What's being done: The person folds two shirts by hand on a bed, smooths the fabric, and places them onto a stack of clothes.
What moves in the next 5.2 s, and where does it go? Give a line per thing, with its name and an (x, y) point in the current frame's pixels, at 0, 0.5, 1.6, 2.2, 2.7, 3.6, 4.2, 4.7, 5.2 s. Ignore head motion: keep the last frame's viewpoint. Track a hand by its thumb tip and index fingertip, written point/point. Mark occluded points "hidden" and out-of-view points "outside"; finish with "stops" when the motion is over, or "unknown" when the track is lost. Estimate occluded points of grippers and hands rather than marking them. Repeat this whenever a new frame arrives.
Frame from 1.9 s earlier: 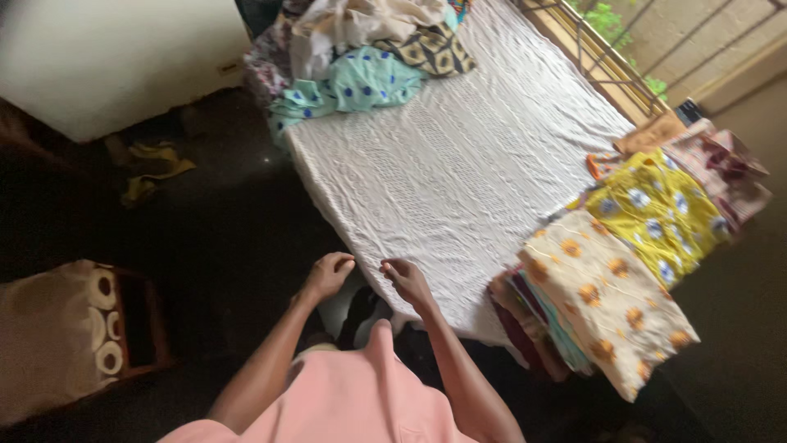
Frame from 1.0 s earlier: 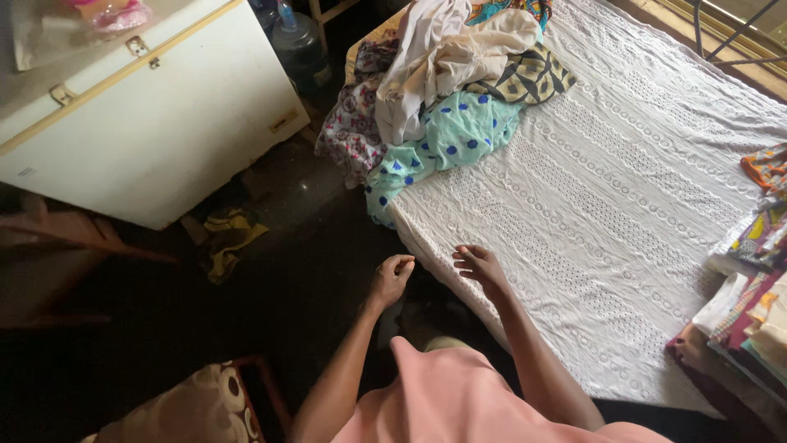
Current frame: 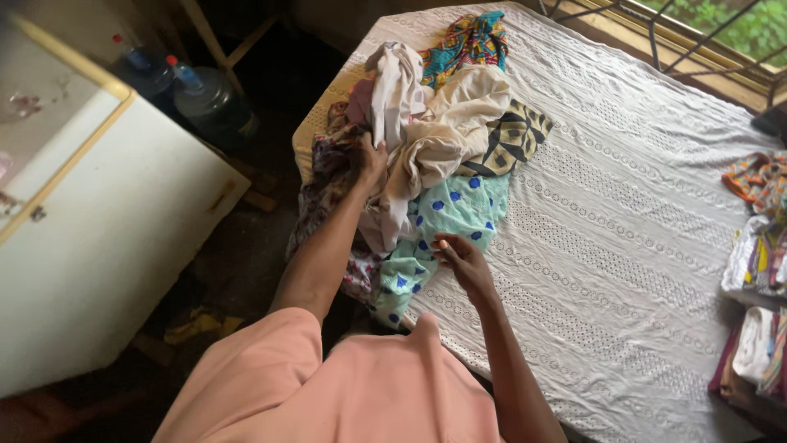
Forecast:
white long-sleeved collared shirt: (389, 123) (406, 148) (433, 256) (444, 285) (447, 411) outside outside outside outside
left hand: (383, 151)/(379, 143) (398, 205)/(409, 198) (427, 197)/(426, 190) (436, 340)/(440, 326) (426, 354)/(448, 352) outside outside outside outside
right hand: (443, 241)/(436, 236) (442, 182)/(431, 176) (471, 283)/(476, 255) (467, 330)/(463, 305) outside/(493, 422) outside outside outside outside

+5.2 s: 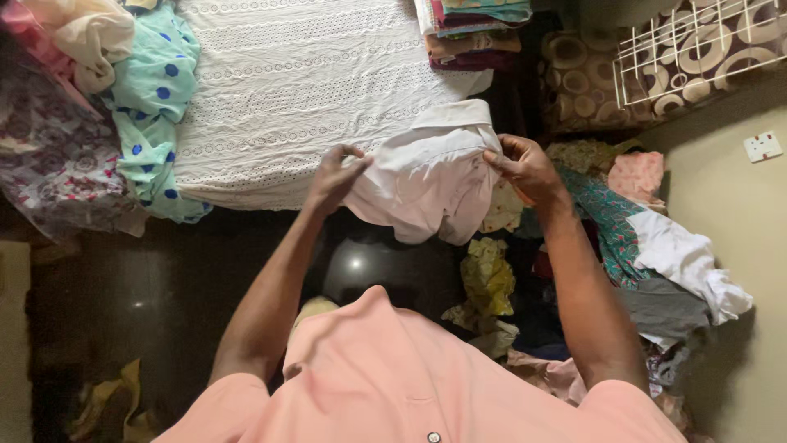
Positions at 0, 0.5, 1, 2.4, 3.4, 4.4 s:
white long-sleeved collared shirt: (424, 178) (313, 182) (224, 128) (223, 64) (247, 92) (249, 111)
left hand: (367, 161)/(358, 161) (231, 142)/(220, 128) (75, 51)/(80, 60) outside (207, 78)/(192, 52) (167, 177)/(168, 182)
right hand: (489, 153)/(483, 147) (396, 141)/(398, 134) (348, 95)/(346, 99) outside (306, 88)/(310, 69) (348, 148)/(358, 151)

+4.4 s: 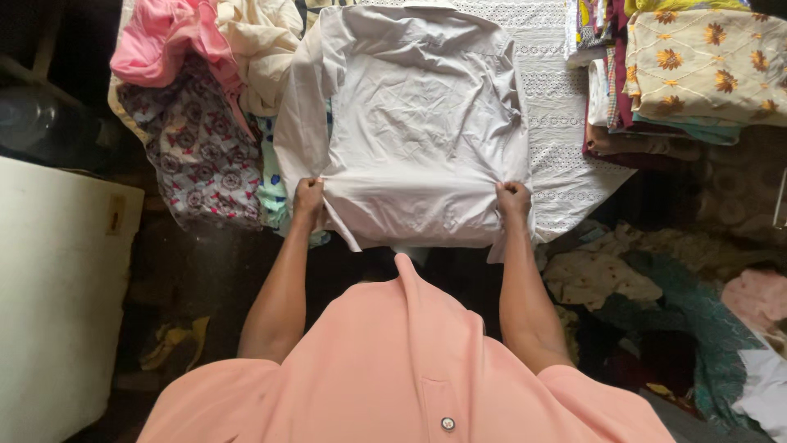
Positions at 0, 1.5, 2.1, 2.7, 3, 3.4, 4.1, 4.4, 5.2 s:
white long-sleeved collared shirt: (412, 129) (415, 105) (387, 86) (428, 100) (445, 96) (467, 75) (458, 65) (444, 69) (416, 90)
left hand: (323, 178)/(320, 180) (283, 119)/(278, 122) outside (420, 114)/(422, 96) (466, 125)/(470, 107) (517, 122)/(501, 121) (556, 64)/(535, 36) (532, 19)/(531, 20) (394, 61)/(366, 32)
right hand: (497, 184)/(504, 188) (303, 93)/(309, 100) (280, 59)/(289, 51) (475, 116)/(481, 113) (532, 136)/(547, 134) (599, 85)/(598, 91) (579, 15)/(584, 12) (545, 66)/(552, 69) (453, 122)/(462, 110)

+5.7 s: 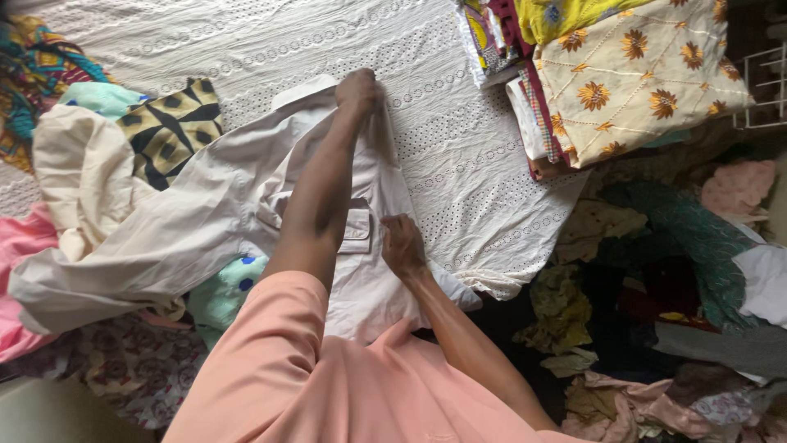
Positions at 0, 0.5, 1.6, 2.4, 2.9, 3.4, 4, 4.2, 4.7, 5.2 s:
white long-sleeved collared shirt: (350, 215) (341, 227) (352, 273) (377, 285) (365, 286) (350, 287) (328, 239) (324, 251) (303, 256) (293, 255)
left hand: (382, 84)/(371, 78) (395, 158)/(395, 160) (391, 278)/(390, 269) (439, 348)/(425, 340) (431, 350)/(417, 341) (366, 290)/(353, 288) (316, 253)/(314, 252) (255, 267)/(258, 257) (99, 284)/(81, 274) (173, 275)/(106, 255)
right hand: (388, 231)/(386, 220) (386, 235)/(388, 227) (458, 339)/(464, 310) (453, 339)/(472, 315) (467, 343)/(468, 334) (412, 339)/(410, 327) (378, 278)/(380, 267) (369, 248)/(368, 238) (281, 216)/(269, 196) (220, 255)/(196, 243)

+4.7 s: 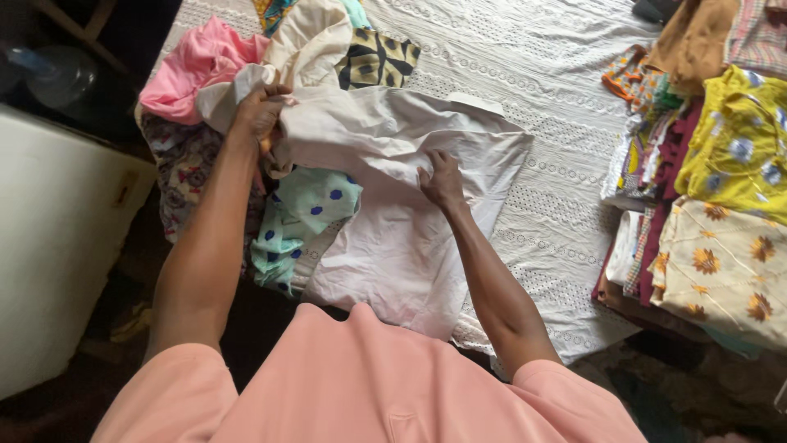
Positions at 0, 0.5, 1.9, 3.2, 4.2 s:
white long-sleeved collared shirt: (406, 207) (406, 196) (407, 193) (446, 196) (432, 200)
left hand: (297, 106)/(292, 93) (339, 137)/(322, 92) (411, 117)/(404, 92) (479, 158)/(490, 166) (442, 143)/(429, 118)
right hand: (420, 169)/(425, 150) (366, 155)/(361, 135) (407, 115)/(401, 105) (504, 145)/(513, 134) (479, 176)/(503, 148)

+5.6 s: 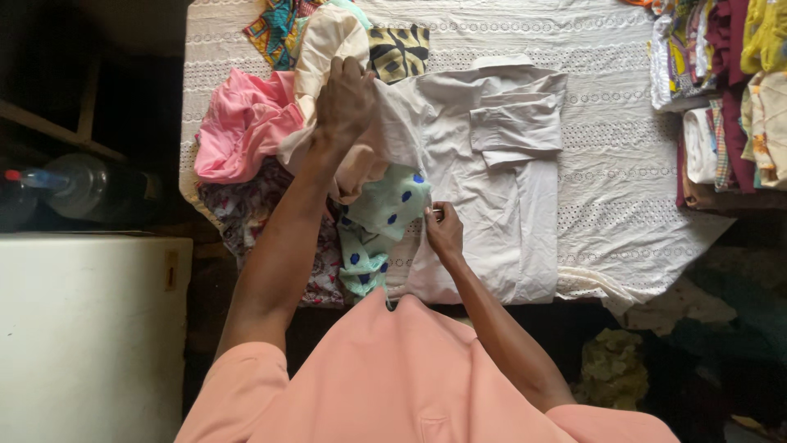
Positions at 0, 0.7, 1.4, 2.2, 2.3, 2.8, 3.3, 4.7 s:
white long-sleeved collared shirt: (486, 178) (500, 181) (514, 173) (522, 214) (524, 222) (521, 229) (507, 229) (529, 186)
left hand: (374, 74)/(359, 75) (556, 80)/(546, 73) (473, 248)/(463, 247) (517, 335)/(507, 323) (515, 344)/(512, 335) (472, 315)/(472, 319) (462, 339)/(469, 338) (481, 275)/(467, 267)
right hand: (428, 210)/(432, 209) (483, 206)/(482, 208) (488, 205)/(484, 209) (496, 276)/(482, 279) (496, 294)/(487, 287) (506, 324)/(503, 313) (493, 321)/(490, 312) (502, 231)/(503, 233)

